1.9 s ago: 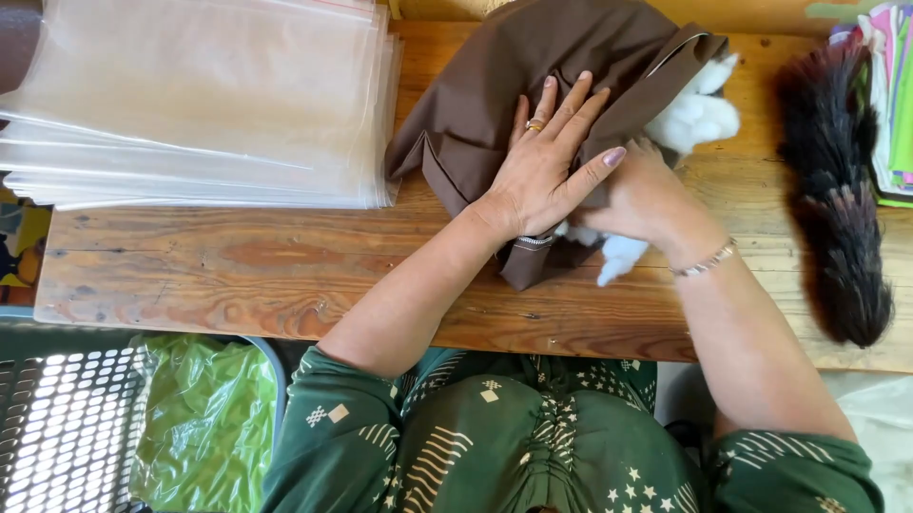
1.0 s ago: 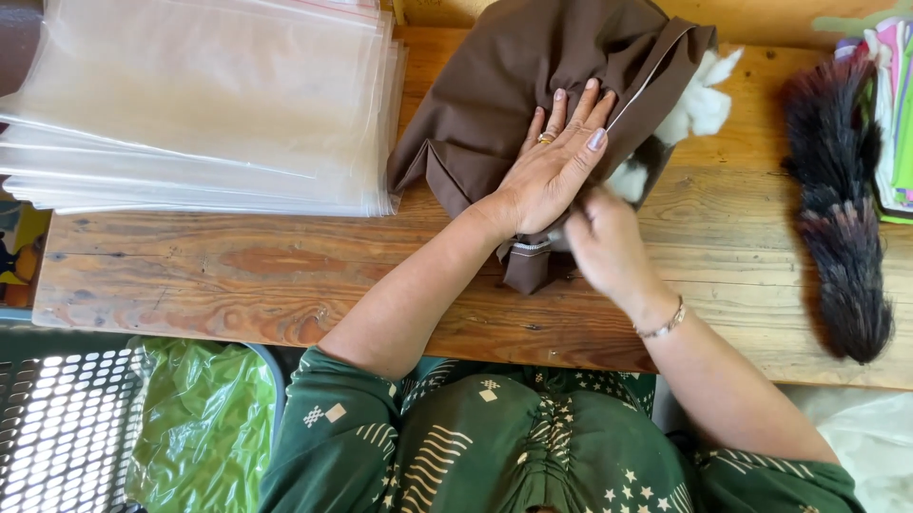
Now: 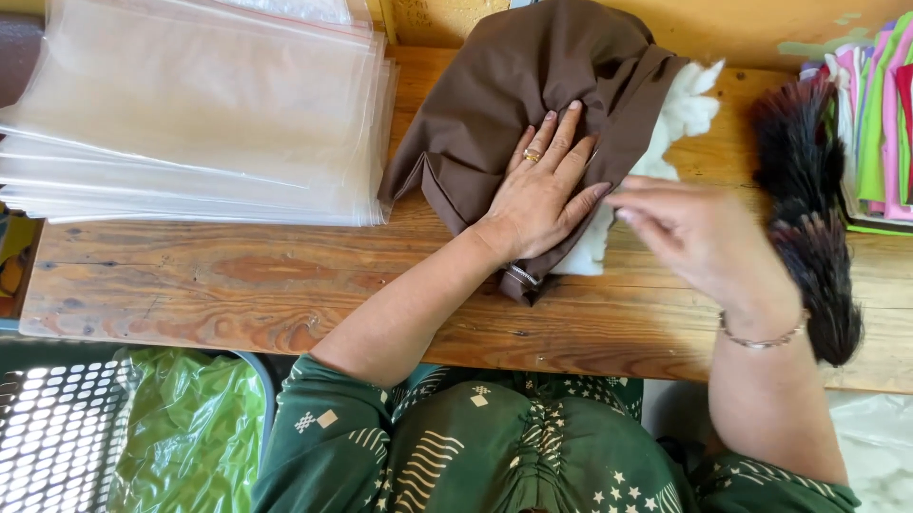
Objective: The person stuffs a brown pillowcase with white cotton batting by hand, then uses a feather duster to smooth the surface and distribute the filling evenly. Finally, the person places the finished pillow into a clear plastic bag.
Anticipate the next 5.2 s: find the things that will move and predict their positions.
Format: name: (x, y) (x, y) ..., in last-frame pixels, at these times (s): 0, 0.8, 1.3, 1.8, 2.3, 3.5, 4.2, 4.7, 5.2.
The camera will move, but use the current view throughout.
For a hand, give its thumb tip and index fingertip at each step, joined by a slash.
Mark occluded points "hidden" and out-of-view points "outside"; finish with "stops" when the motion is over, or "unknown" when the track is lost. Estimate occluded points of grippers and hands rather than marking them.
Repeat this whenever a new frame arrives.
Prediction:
brown zippered pillowcase: (531, 125) (532, 188) (535, 187) (536, 176) (538, 176) (532, 158) (582, 144) (550, 153) (526, 143)
clump of white cotton batting: (649, 160) (626, 271) (562, 303) (584, 286) (576, 313) (642, 240) (723, 216) (697, 204) (679, 220)
left hand: (604, 190)/(595, 137) (668, 190)/(634, 151) (603, 133)/(604, 88) (602, 165)/(607, 117) (614, 178)/(611, 100) (607, 246)/(575, 213) (682, 191)/(647, 184) (686, 238)/(693, 156) (680, 243)/(672, 176)
right hand: (630, 224)/(612, 215) (647, 201)/(667, 174) (567, 257)/(568, 244) (580, 178)/(583, 175) (603, 267)/(604, 279) (545, 283)/(540, 275) (621, 267)/(639, 284) (727, 202)/(730, 186) (695, 259)/(676, 284)

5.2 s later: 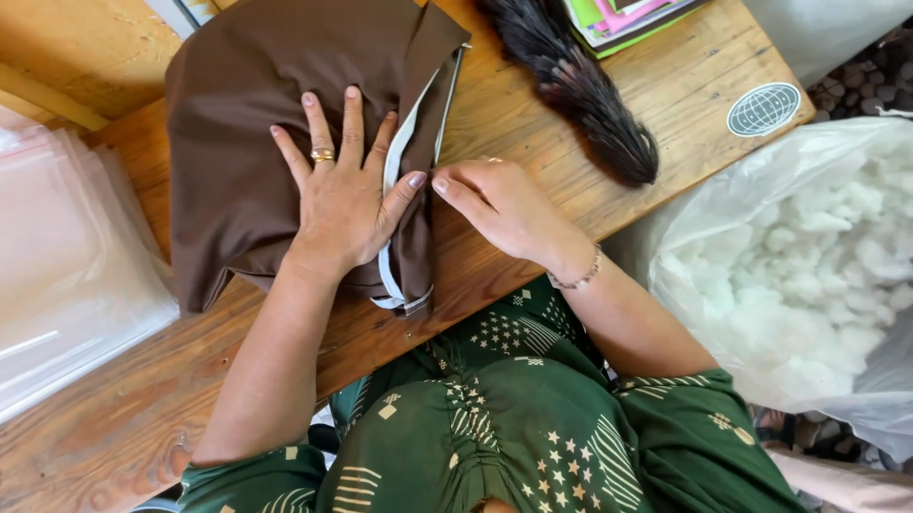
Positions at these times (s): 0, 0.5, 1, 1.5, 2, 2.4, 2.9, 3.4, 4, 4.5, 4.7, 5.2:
clump of white cotton batting: (453, 140) (442, 167) (430, 196) stops
clump of white cotton batting: hidden hidden hidden (729, 297) (802, 285) (771, 274) (825, 277) outside (890, 281) (907, 263) (883, 267) (893, 261)
left hand: (421, 174)/(393, 112) (562, 220)/(564, 163) (698, 278)/(712, 284) (708, 309)/(684, 291) (715, 309)/(727, 246) (728, 306)/(758, 239) (706, 272)/(700, 269) (804, 319)/(786, 220) (777, 180)/(725, 212) (799, 219)/(792, 302) (763, 192)/(799, 244) (855, 228)/(837, 210)
right hand: (435, 182)/(449, 209) (771, 254)/(807, 216) (717, 335)/(742, 270) (715, 321)/(705, 297) (830, 298)/(843, 262) (738, 307)/(798, 227) (835, 276)/(876, 258) outside (897, 389)/(904, 307) (858, 350)/(870, 270) (834, 356)/(847, 277) (845, 336)/(867, 266)

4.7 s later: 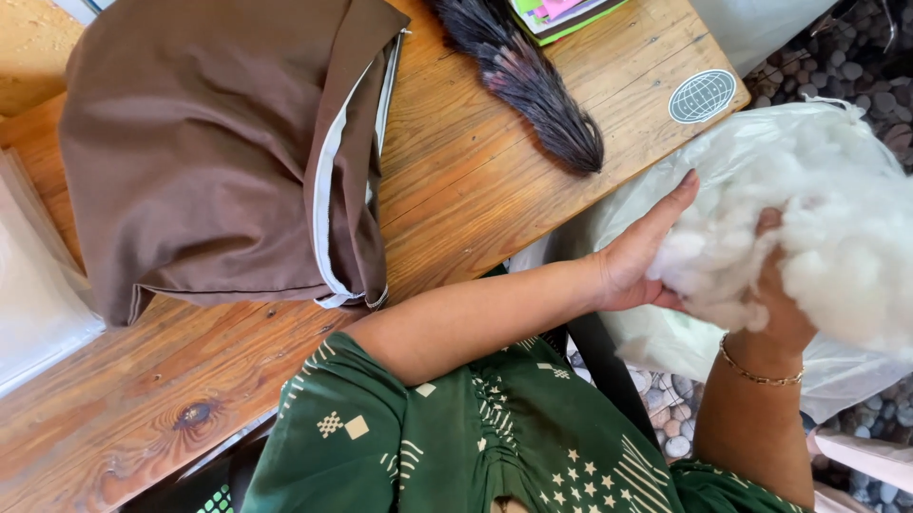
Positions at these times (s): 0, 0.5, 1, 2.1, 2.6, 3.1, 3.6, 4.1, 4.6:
brown zippered pillowcase: (225, 147) (225, 147) (225, 147) (225, 147) (250, 144) (168, 152) (189, 110) (202, 102) (194, 94)
clump of white cotton batting: (806, 242) (813, 236) (792, 207) (582, 134) (409, 103) (304, 211) hidden hidden hidden
left hand: (690, 173)/(729, 223) (764, 205)/(760, 188) (689, 285)/(711, 202) (478, 112)/(491, 102) (315, 198)/(288, 195) (220, 175)/(233, 189) (277, 221)/(214, 151) (241, 198)/(192, 105) (257, 206)/(192, 113)
right hand: (769, 329)/(778, 253) (777, 310)/(796, 241) (734, 279)/(761, 217) (510, 227)/(518, 171) (356, 189)/(357, 135) (259, 197)/(254, 176) (236, 205)/(226, 167) (319, 207)/(288, 179) (291, 169)/(281, 128)

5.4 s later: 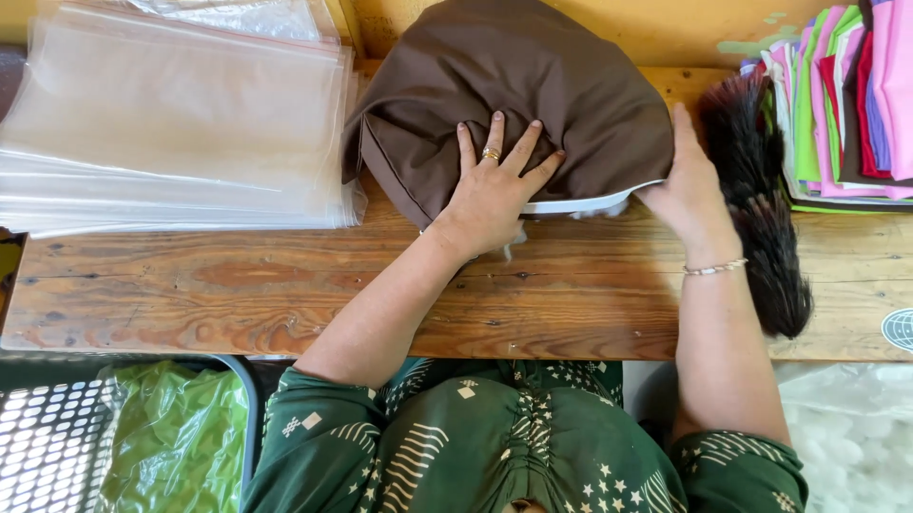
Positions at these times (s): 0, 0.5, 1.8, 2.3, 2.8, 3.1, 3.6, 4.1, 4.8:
brown zippered pillowcase: (514, 111) (618, 143) (592, 123) (610, 136) (603, 138) (604, 135) (602, 135) (602, 140) (590, 137)
clump of white cotton batting: (602, 211) (600, 281) (590, 246) (630, 254) (634, 258) (639, 253) (647, 256) hidden hidden
left hand: (516, 219)/(560, 153) (521, 191)/(533, 142) (490, 217)/(483, 183) (569, 176)/(581, 127) (582, 198)/(586, 152) (578, 180)/(585, 149) (577, 207)/(577, 146) (576, 240)/(567, 157) (564, 287)/(582, 181)
right hand: (623, 176)/(680, 104) (686, 314)/(707, 314) (655, 267)/(690, 216) (558, 268)/(592, 227) (540, 272)/(548, 269) (513, 286)/(520, 265) (528, 276)/(520, 263) (596, 251)/(607, 253) (683, 246)/(718, 229)

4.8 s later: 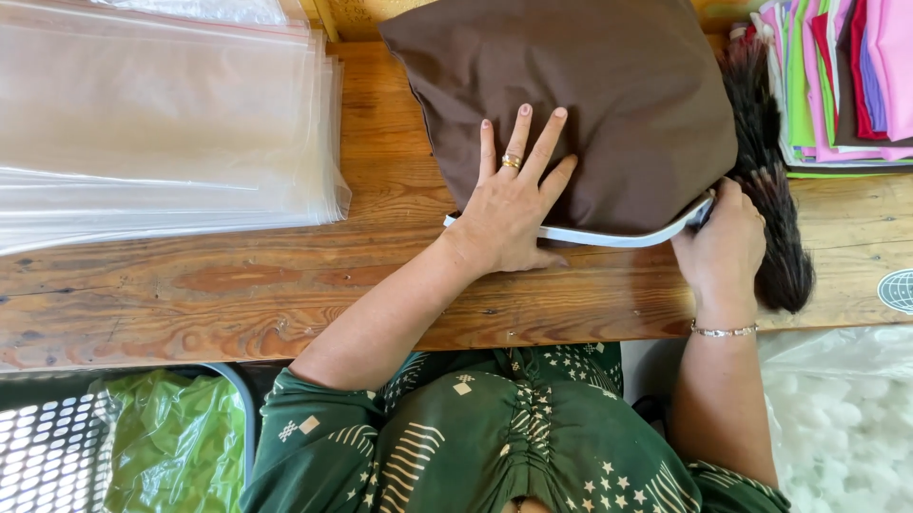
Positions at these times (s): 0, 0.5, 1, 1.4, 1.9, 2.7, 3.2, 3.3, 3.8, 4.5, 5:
brown zippered pillowcase: (578, 111) (603, 100) (614, 113) (601, 129) (562, 147) (537, 142) stops
clump of white cotton batting: hidden (625, 185) (648, 204) (698, 232) (521, 249) (521, 249) (521, 249) (521, 249) (587, 240) (501, 235) (502, 243)
left hand: (560, 269)/(572, 158) (462, 146)/(462, 139) (503, 203)/(512, 170) (477, 242)/(493, 220) (672, 273)/(648, 255) (630, 266)/(640, 252) (619, 254)/(618, 263) (621, 260)/(624, 256) (544, 221)/(546, 225) (591, 267)/(575, 263) (592, 283)/(571, 268)
right hand: (679, 218)/(714, 199) (799, 199)/(802, 173) (800, 219)/(797, 195) (768, 206)/(769, 194) (666, 245)/(669, 239) (641, 269)/(637, 257) (629, 270)/(638, 253) (625, 266)/(637, 255) (692, 212)/(692, 228) (672, 237)/(667, 248) (684, 253)/(678, 266)

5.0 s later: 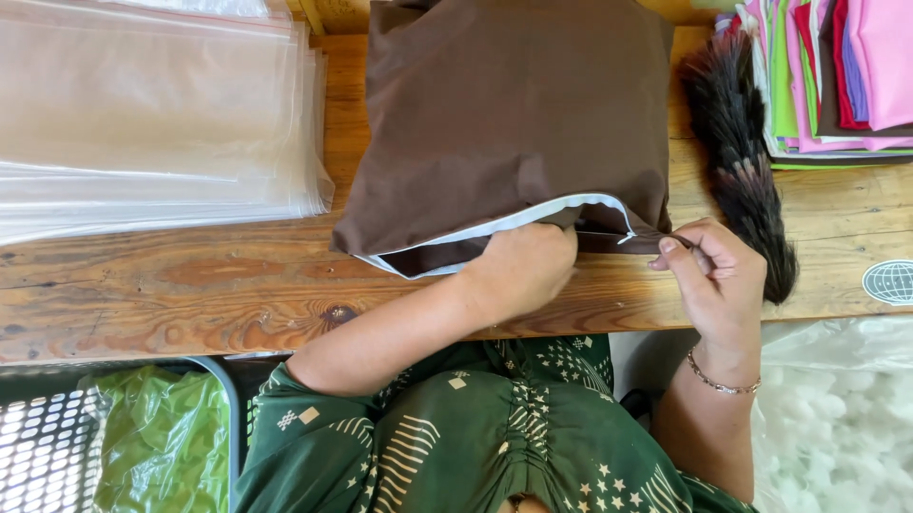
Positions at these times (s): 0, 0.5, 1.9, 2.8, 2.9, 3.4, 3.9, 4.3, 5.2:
brown zippered pillowcase: (516, 125) (503, 127) (604, 120) (523, 144) (536, 163) (560, 191) (552, 186) (580, 181) (550, 189)
dark feather duster: (739, 168) (739, 168) (739, 168) (739, 168) (739, 168) (774, 138) (621, 136) (524, 180) (672, 24)
left hand: (576, 272)/(556, 257) (590, 251)/(579, 249) (481, 242)/(474, 251) (522, 253)/(508, 241) (569, 260)/(538, 264) (516, 138)/(466, 55) (449, 150)/(441, 105) (527, 224)/(509, 169) (572, 299)/(558, 299)
right hand: (667, 240)/(661, 253) (629, 251)/(631, 253) (821, 202)/(816, 212) (630, 238)/(630, 190) (700, 204)/(722, 159) (798, 240)/(791, 215) (691, 238)/(682, 199) (632, 255)/(612, 219) (681, 120)/(692, 112)

